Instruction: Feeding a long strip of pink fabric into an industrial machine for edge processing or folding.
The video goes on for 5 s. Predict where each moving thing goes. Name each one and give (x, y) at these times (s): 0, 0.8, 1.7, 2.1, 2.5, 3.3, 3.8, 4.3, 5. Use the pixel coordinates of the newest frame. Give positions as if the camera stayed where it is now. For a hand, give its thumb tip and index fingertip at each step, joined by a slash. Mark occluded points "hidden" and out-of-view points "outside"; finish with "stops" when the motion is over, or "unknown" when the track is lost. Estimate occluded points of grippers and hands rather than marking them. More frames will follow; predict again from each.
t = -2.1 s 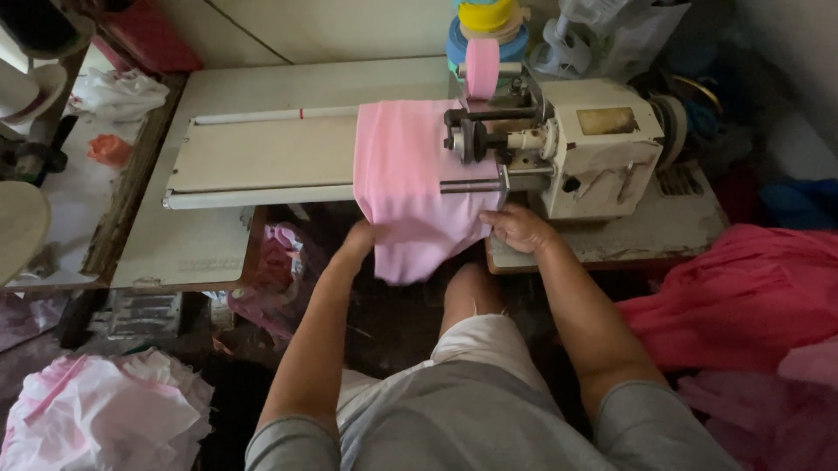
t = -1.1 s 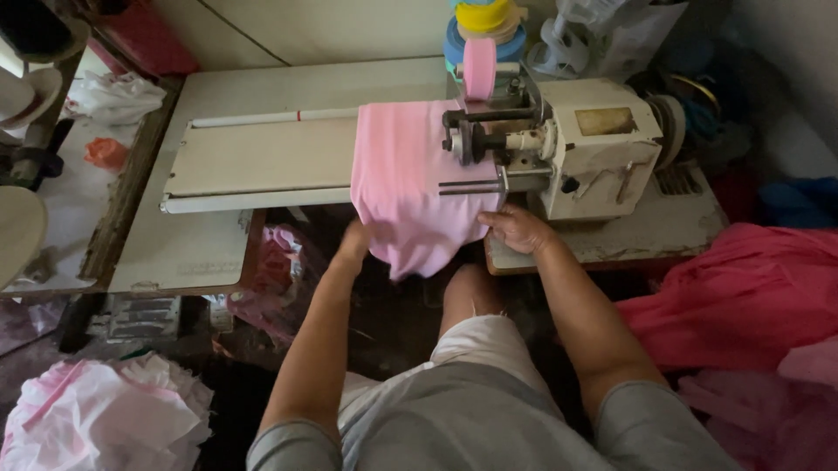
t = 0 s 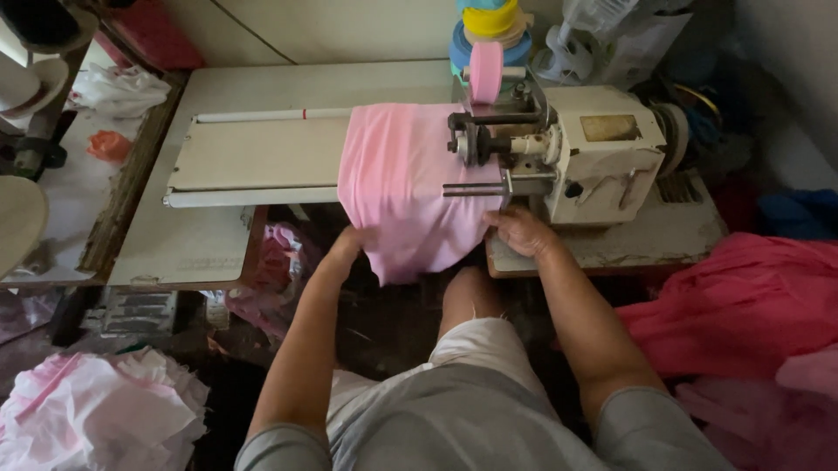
left hand: (376, 235)/(376, 231) (385, 251)/(380, 244) (386, 232)/(380, 225) (383, 241)/(375, 238) (392, 241)/(386, 234) (392, 227)/(391, 219) (359, 196)/(374, 196) (372, 277)/(369, 270) (365, 245)/(369, 237)
right hand: (477, 212)/(476, 220) (473, 220)/(496, 241) (468, 215)/(479, 228) (474, 220)/(475, 227) (478, 223)/(469, 218) (474, 220)/(465, 218) (477, 223)/(470, 223) (472, 219)/(483, 237) (472, 222)/(475, 232)

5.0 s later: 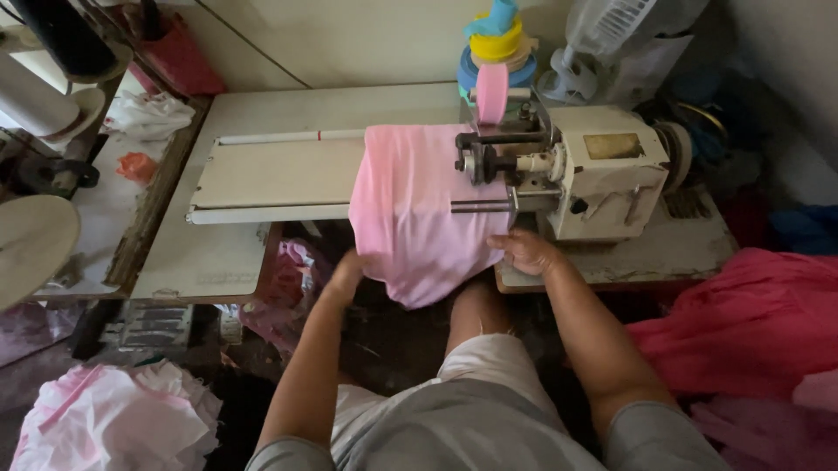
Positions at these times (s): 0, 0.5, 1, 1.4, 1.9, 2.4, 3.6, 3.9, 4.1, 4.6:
left hand: (375, 260)/(379, 253) (391, 258)/(389, 253) (382, 238)/(386, 230) (387, 255)/(383, 250) (442, 213)/(433, 202) (422, 180)/(429, 168) (422, 197)/(432, 186) (414, 185)/(430, 177) (412, 192)/(427, 183) (376, 242)/(363, 223)
right hand: (479, 237)/(481, 246) (484, 235)/(483, 245) (481, 230)/(482, 239) (486, 229)/(486, 235) (509, 232)/(512, 231) (484, 186)/(503, 191) (514, 237)/(520, 248) (471, 227)/(496, 213) (502, 230)/(512, 239) (492, 226)/(493, 219)

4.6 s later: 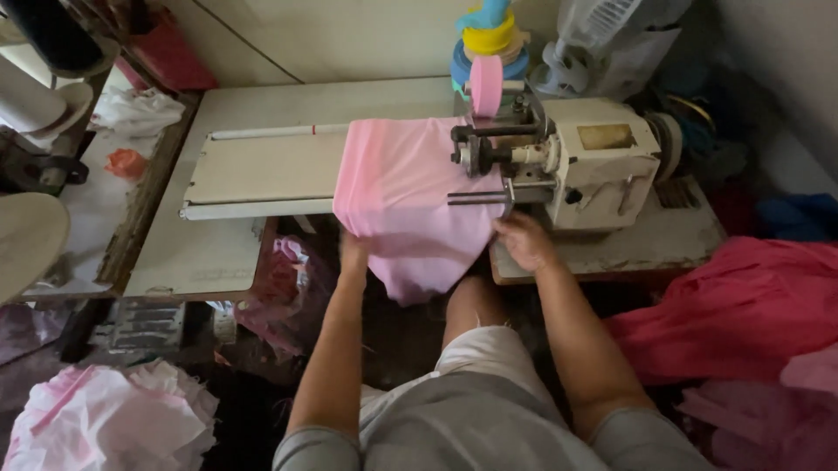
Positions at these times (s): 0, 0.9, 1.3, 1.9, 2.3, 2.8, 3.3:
left hand: (374, 237)/(360, 219) (383, 277)/(375, 272) (388, 269)/(386, 264) (393, 281)/(386, 274) (388, 267)/(386, 265) (397, 262)/(390, 252) (395, 242)/(392, 238)
right hand: (491, 219)/(491, 212) (487, 223)/(488, 226) (489, 222)/(484, 218) (487, 230)/(495, 233) (481, 224)/(499, 236) (477, 227)/(492, 239) (484, 231)/(482, 231)

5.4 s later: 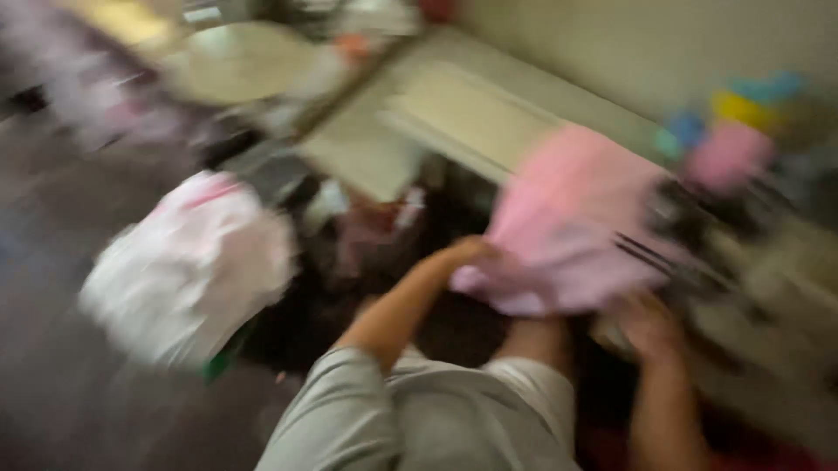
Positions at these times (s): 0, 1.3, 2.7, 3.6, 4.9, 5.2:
light pink tubular fabric: (572, 229) (436, 212) (437, 209) (439, 215) (430, 209) (431, 210)
left hand: (500, 256)/(503, 257) (400, 264)/(394, 254) (406, 248)/(401, 244) (402, 253)/(391, 246) (394, 244)/(388, 228) (395, 242)/(388, 238)
right hand: (646, 300)/(635, 290) (492, 239)/(500, 255) (497, 244)/(487, 247) (490, 240)/(489, 251) (499, 236)/(491, 235) (498, 238)/(489, 232)

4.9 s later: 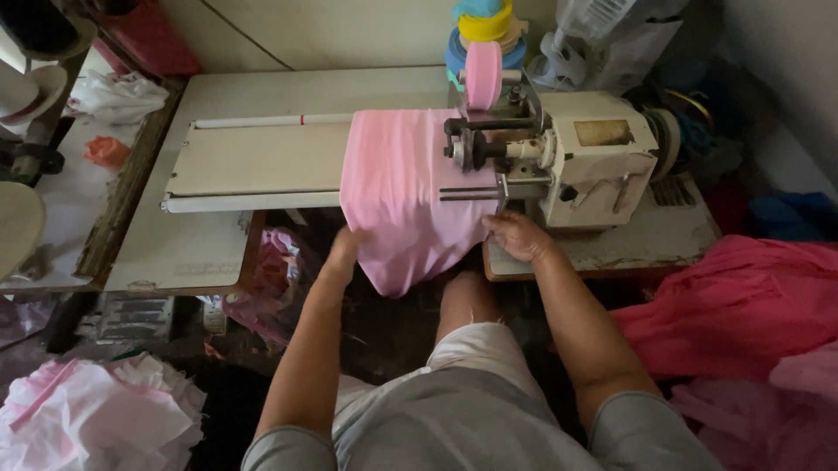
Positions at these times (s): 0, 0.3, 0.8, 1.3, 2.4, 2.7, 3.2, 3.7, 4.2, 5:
left hand: (379, 236)/(372, 221) (380, 233)/(373, 230) (373, 243)/(367, 243) (364, 229)/(361, 232) (371, 259)/(364, 252) (355, 236)/(354, 232) (349, 230)/(347, 231) (359, 241)/(354, 239) (358, 238)/(349, 229) (355, 233)/(357, 224)
right hand: (483, 220)/(475, 220) (482, 222)/(473, 217) (477, 224)/(470, 221) (466, 224)/(473, 233) (470, 227)/(470, 233) (476, 224)/(470, 224) (473, 218)/(479, 231) (475, 229)/(467, 230) (480, 226)/(477, 229) (481, 219)/(476, 209)

